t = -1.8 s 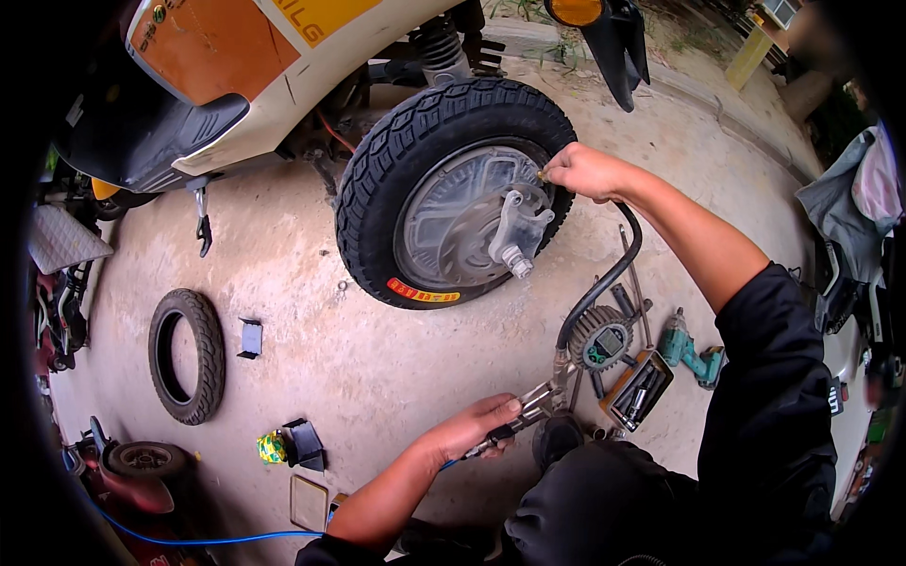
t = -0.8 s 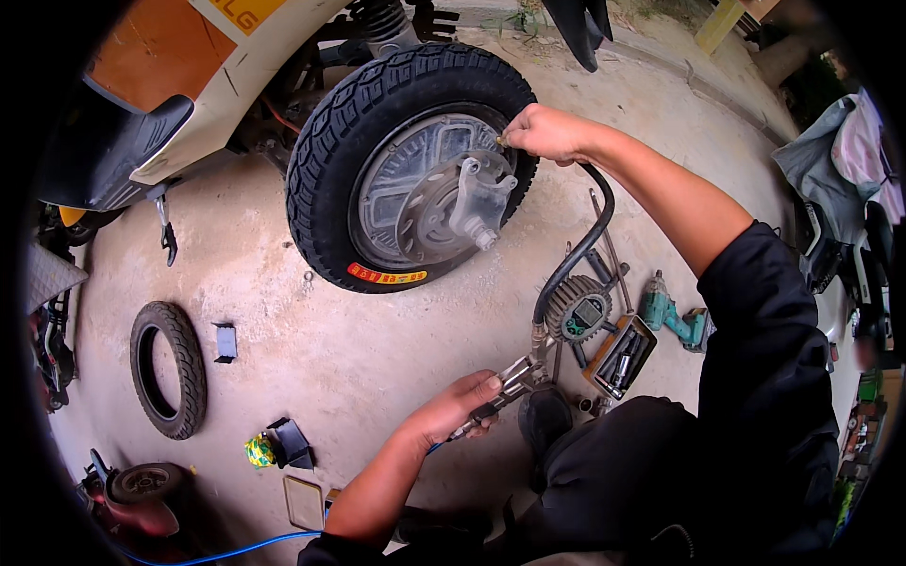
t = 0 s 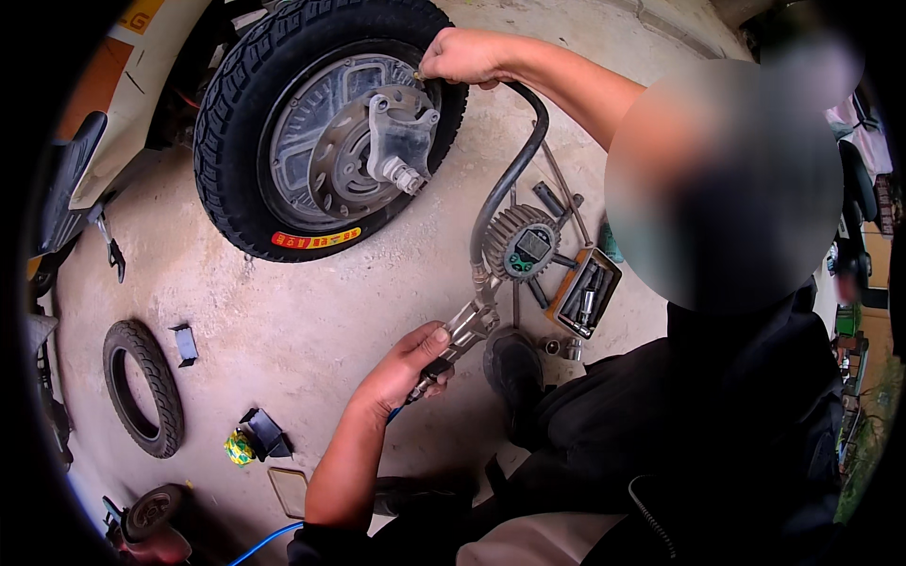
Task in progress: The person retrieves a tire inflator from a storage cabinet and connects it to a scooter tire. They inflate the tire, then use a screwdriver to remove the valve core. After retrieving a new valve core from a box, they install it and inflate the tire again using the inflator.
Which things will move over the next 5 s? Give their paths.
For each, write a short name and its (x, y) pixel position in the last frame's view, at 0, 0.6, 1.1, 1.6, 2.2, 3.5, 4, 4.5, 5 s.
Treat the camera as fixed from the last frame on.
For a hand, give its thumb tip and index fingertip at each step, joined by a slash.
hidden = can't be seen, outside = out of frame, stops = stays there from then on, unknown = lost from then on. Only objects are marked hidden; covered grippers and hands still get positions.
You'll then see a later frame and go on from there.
left hand: (445, 327)/(457, 343) (437, 325)/(456, 343) (415, 316)/(456, 338) (418, 316)/(456, 340) (437, 324)/(454, 342) stops
right hand: (427, 75)/(430, 88) (423, 73)/(434, 83) (421, 72)/(444, 77) (423, 73)/(431, 84) stops

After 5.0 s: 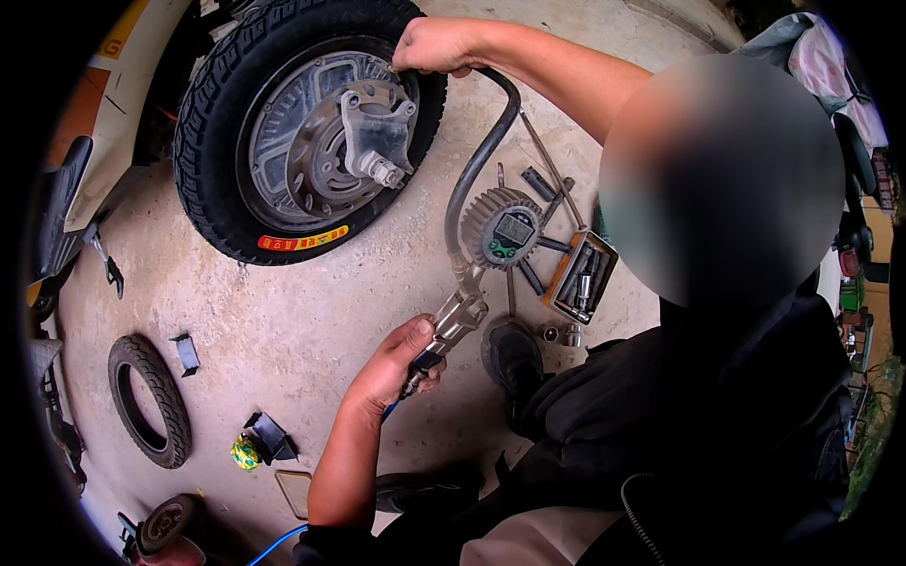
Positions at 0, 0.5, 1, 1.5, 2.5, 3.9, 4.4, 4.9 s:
left hand: (426, 318)/(447, 335) (427, 318)/(446, 334) (413, 311)/(447, 329) (403, 307)/(450, 327) (422, 316)/(446, 334) stops
right hand: (396, 66)/(405, 78) (391, 66)/(420, 67) (394, 65)/(424, 64) (392, 66)/(424, 64) (391, 66)/(421, 65) (399, 65)/(416, 71) (391, 65)/(424, 62) (392, 65)/(422, 65)

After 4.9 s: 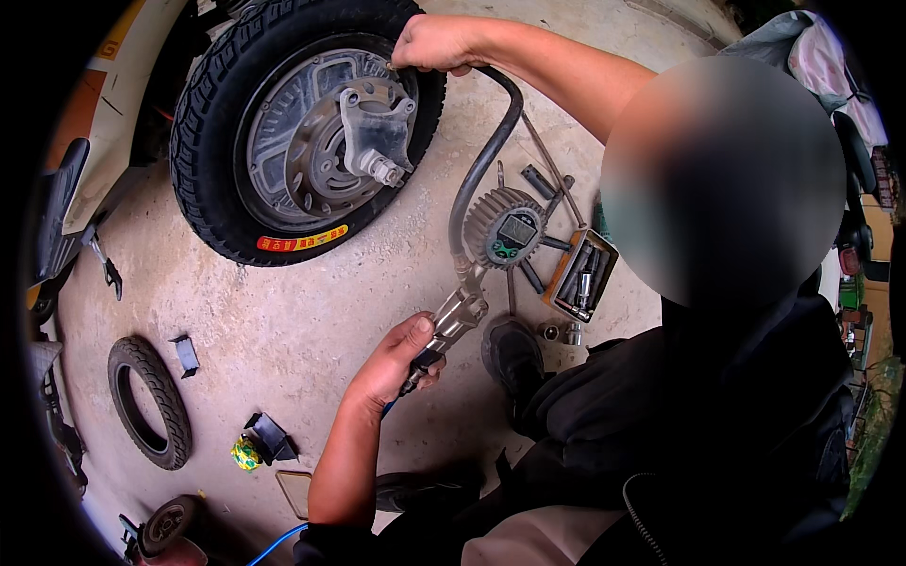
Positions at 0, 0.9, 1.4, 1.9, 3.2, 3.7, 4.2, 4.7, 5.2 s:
tire inflator with digital gauge and hose: (495, 236) (495, 237) (496, 244) (245, 420) (285, 481) (284, 478) (288, 480) (292, 475) (298, 452)
left hand: (426, 315)/(445, 335) (408, 310)/(445, 329) (432, 322)/(420, 316) (253, 440)/(259, 432) (304, 515)/(311, 515) (320, 533)/(325, 531) (306, 550)/(300, 547) (303, 544)/(294, 540) (305, 512)/(296, 506)
right hand: (391, 64)/(421, 63) (393, 64)/(408, 72) (474, 25)/(466, 23) (162, 27)/(137, 102) (240, 427)/(237, 417) (231, 401)/(233, 394) (280, 464)/(252, 457) (281, 459)/(272, 446) (284, 447)/(270, 430)

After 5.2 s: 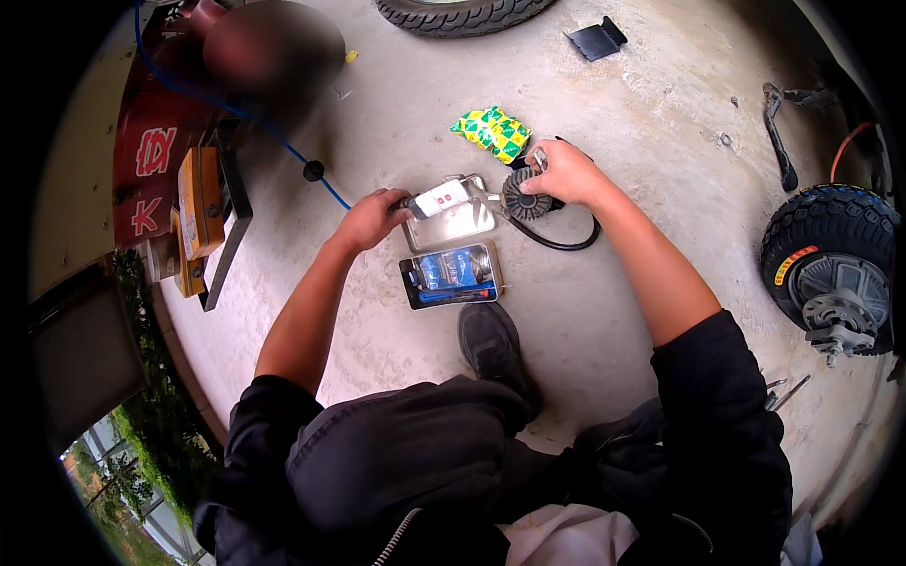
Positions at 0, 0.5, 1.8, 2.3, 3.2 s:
tire inflator with digital gauge and hose: (507, 198) (481, 190) (509, 197) stops
left hand: (410, 212)/(408, 195) (396, 212)/(396, 191) (708, 368)/(686, 369) (711, 230)/(709, 192) unknown
right hand: (527, 188)/(535, 163) (528, 167)/(548, 143) (751, 357)/(735, 364) (874, 293)/(837, 238) unknown

